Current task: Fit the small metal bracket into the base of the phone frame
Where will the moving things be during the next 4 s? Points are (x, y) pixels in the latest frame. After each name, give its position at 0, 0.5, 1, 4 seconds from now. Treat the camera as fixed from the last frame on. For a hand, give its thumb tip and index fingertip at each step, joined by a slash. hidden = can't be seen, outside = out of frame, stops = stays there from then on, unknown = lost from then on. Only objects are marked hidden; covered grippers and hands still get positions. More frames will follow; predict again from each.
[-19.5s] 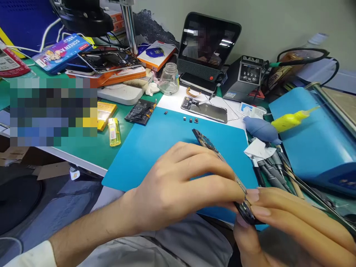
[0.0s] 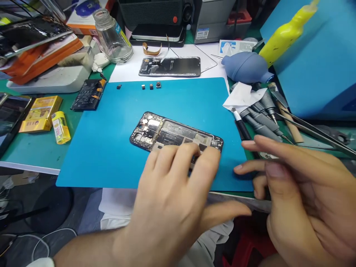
opened phone frame with circuit board: (176, 141) (154, 150) (124, 133) (143, 121)
left hand: (255, 196)/(215, 148) (186, 182)/(195, 160) (109, 163)/(122, 146) (92, 141)/(104, 137)

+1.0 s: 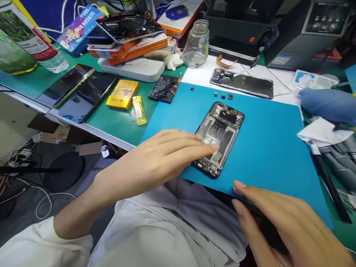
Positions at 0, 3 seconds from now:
opened phone frame with circuit board: (218, 139) (216, 129)
left hand: (191, 159)/(211, 149) (176, 135)/(185, 134)

